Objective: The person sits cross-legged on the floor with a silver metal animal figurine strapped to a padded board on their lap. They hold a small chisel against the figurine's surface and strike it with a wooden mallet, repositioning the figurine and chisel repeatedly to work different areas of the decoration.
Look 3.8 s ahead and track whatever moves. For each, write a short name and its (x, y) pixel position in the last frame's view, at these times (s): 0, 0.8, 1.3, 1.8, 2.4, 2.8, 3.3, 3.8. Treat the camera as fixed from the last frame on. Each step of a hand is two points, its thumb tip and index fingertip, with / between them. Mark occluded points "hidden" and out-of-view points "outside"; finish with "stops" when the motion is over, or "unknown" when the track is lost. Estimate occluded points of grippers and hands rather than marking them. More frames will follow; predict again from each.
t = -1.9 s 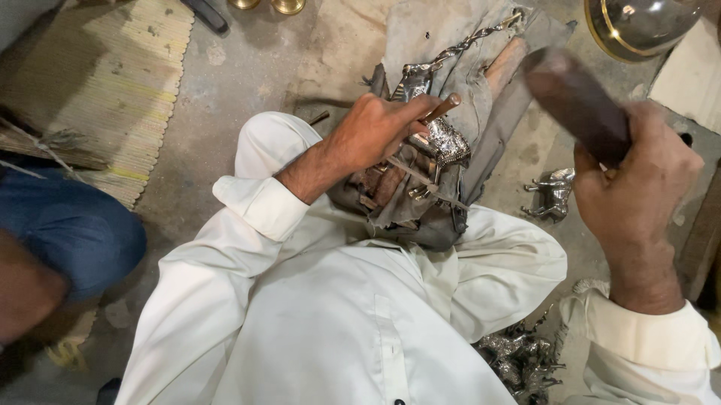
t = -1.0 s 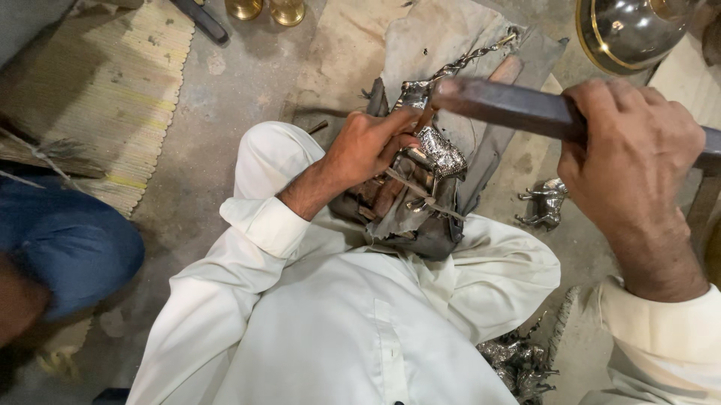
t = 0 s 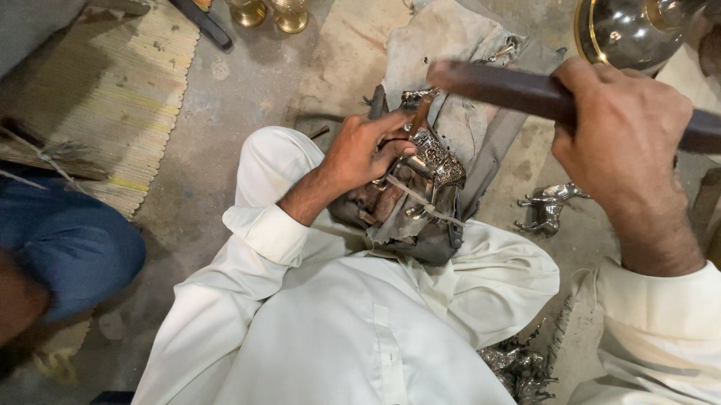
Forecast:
dark wooden mallet stick: (563, 102) (475, 218) (465, 239) (475, 238) (480, 239) (522, 214) (595, 131) (603, 161)
small chisel: (419, 118) hidden hidden outside (402, 129) (454, 133) (457, 144) (457, 152)
left hand: (411, 151)/(416, 120) outside/(374, 396) outside (401, 404)/(438, 397) (413, 158)/(414, 133) (452, 163)/(455, 140) (449, 166)/(453, 148) (452, 169)/(450, 152)
right hand: (565, 116)/(565, 78) (460, 213)/(458, 205) (441, 236)/(450, 228) (444, 243)/(451, 236) (467, 236)/(468, 222) (503, 231)/(500, 209) (587, 157)/(588, 109) (599, 168)/(603, 130)

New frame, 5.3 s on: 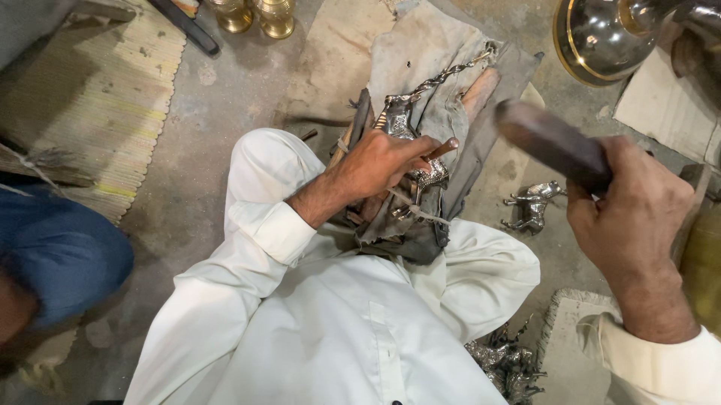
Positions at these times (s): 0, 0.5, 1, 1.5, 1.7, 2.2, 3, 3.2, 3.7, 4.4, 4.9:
dark wooden mallet stick: (584, 163) (579, 157) (575, 147) (565, 170) (566, 161) (568, 168) (558, 167) (550, 169) (547, 165) (548, 159) (550, 145)
small chisel: (438, 152) (434, 150) (431, 146) (430, 148) (430, 150) (430, 152) (423, 147) (426, 146) (423, 142) (425, 138) (417, 138)
left hand: (413, 166)/(434, 147) (411, 163)/(432, 144) (405, 162)/(426, 143) (407, 159)/(424, 141) (399, 160)/(423, 145) (399, 160)/(425, 146) (398, 158)/(420, 138) (397, 159)/(420, 138) (393, 152)/(417, 134) (399, 155)/(419, 131) (398, 154)/(412, 133)
right hand: (576, 174)/(584, 155) (572, 177)/(583, 156) (570, 172)/(582, 149) (568, 174)/(576, 157) (570, 182)/(573, 161) (559, 179)/(568, 168) (552, 175)/(557, 157) (552, 179)/(557, 160) (548, 179)/(551, 155) (543, 160)/(552, 143) (536, 161)/(556, 141)

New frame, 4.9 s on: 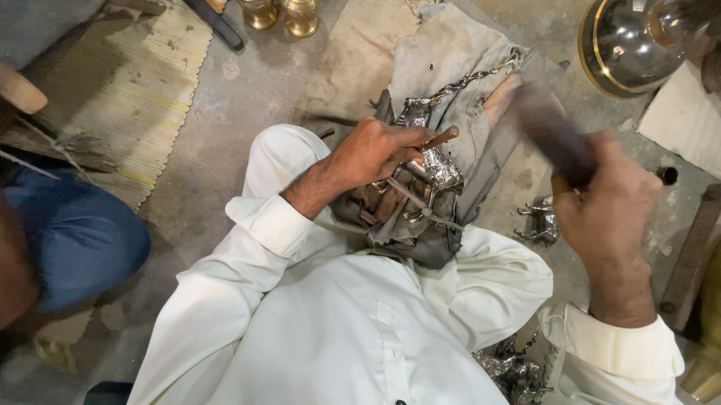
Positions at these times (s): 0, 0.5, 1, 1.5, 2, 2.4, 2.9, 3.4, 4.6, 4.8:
dark wooden mallet stick: (572, 155) (478, 193) (469, 221) (469, 247) (505, 206) (549, 136) (557, 107) (559, 91) (533, 87) (526, 65)
small chisel: (437, 141) (392, 122) (407, 145) (352, 136) (425, 100) (428, 105) (424, 103) (418, 106) (404, 111) (402, 109)
left hand: (417, 156)/(432, 135) (407, 147)/(406, 127) (417, 171)/(420, 152) (363, 164)/(363, 141) (415, 131)/(424, 106) (415, 131)/(424, 111) (412, 132)/(416, 109) (408, 133)/(412, 108) (391, 134)/(403, 117) (394, 134)/(400, 118)
right hand: (557, 170)/(579, 151) (449, 206)/(459, 205) (435, 226)/(445, 223) (451, 250)/(453, 240) (483, 223)/(489, 203) (544, 146)/(559, 118) (551, 128)/(566, 104) (552, 122)/(562, 94) (525, 98)/(524, 70) (527, 94)/(527, 61)

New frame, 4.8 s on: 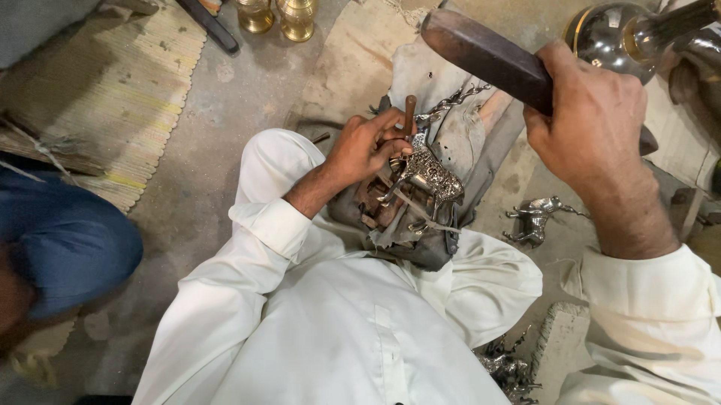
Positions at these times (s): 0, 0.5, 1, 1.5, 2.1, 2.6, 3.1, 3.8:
dark wooden mallet stick: (532, 83) (534, 96) (548, 95) (546, 91) (540, 93) (543, 100) (554, 118) (552, 134)
small chisel: (409, 119) (403, 124) (398, 127) (394, 131) (394, 132) (401, 133) (409, 140) (398, 111)
left hand: (401, 143)/(407, 128) (392, 145)/(405, 130) (392, 147)/(402, 133) (397, 152)/(400, 139) (396, 154)/(401, 143) (390, 154)/(403, 143) (405, 160)/(413, 142) (405, 141)/(407, 121)
right hand: (532, 109)/(533, 79) (531, 102)/(522, 77) (523, 94)/(515, 68) (524, 95)/(512, 74) (521, 103)/(508, 74) (526, 96)/(514, 75) (547, 118)/(536, 97) (543, 149)/(547, 122)

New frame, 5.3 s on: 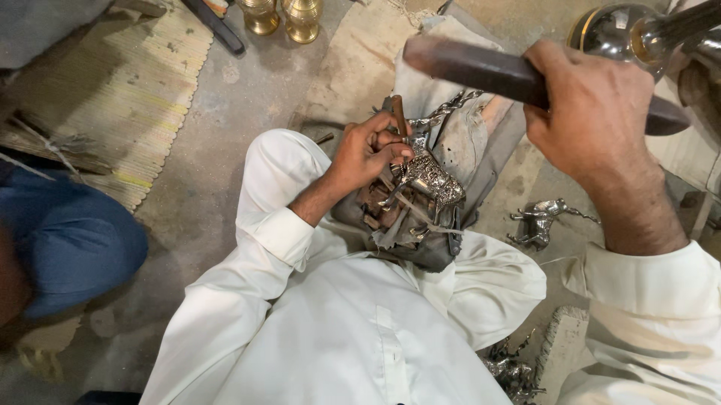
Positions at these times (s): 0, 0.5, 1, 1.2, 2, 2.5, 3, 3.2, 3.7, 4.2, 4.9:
dark wooden mallet stick: (539, 84) (551, 105) (549, 108) (551, 77) (514, 244) (441, 306) stops
small chisel: (400, 120) (407, 133) (409, 135) (409, 133) (325, 95) (331, 89) (335, 84) (329, 98) (370, 206) (383, 212) (375, 219)
grey knotted strap: (412, 208) (412, 208) (412, 208) (412, 208) (412, 208) (402, 191) (390, 163) (397, 168) (406, 211) (404, 236) (404, 231)
left hand: (394, 147)/(406, 131) (400, 154)/(411, 139) (404, 156)/(408, 141) (404, 157)/(409, 140) (331, 113)/(332, 108) (379, 129)/(375, 127) (353, 82)/(359, 84) (333, 106)/(341, 88) (377, 212)/(388, 192) (393, 219)/(403, 208) (383, 228)/(382, 199)
right hand: (535, 101)/(536, 72) (533, 109)/(528, 81) (540, 117)/(532, 84) (539, 110)/(537, 75) (493, 238)/(501, 236) (434, 237)/(454, 223) (408, 232)/(433, 223) (411, 235)/(435, 227) (420, 242)/(431, 236) (407, 270)/(412, 269) (420, 224)/(424, 221)

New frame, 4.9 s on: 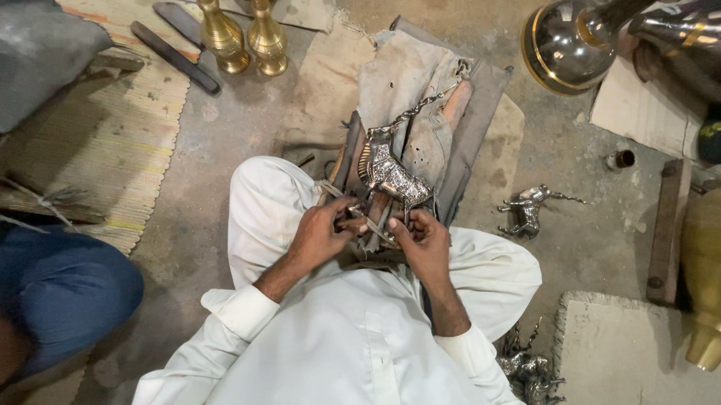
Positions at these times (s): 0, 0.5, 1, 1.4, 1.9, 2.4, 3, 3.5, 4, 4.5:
small chisel: (349, 223) (371, 260) (331, 212) (339, 154) (351, 202) (347, 289) (322, 204) hidden hidden hidden
large silver long-horned animal figurine: (393, 177) (439, 168) (437, 145) (434, 144) (427, 156) (408, 162) (408, 162) (408, 162) (404, 158) (404, 158)
grey knotted strap: (370, 225) (339, 204) (394, 221) (410, 200) (418, 212) (373, 235) (376, 214) (359, 191) (366, 192) (366, 183)
left hand: (359, 230)/(353, 203) (361, 265)/(370, 249) (317, 212)/(331, 192) (331, 153)/(346, 106) (336, 199)/(348, 183) (347, 284)/(351, 277) (319, 206)/(327, 190) (280, 153)/(287, 142) (361, 165)/(369, 152) (342, 144)/(342, 131)
right hand: (394, 221)/(397, 218) (468, 208)/(462, 202) (471, 137)/(464, 131) (477, 133)/(486, 122) (464, 160)/(460, 163) (379, 260)/(373, 236) (419, 236)/(411, 241) (429, 219)/(430, 218) (409, 212)/(423, 203) (408, 211)/(421, 200)

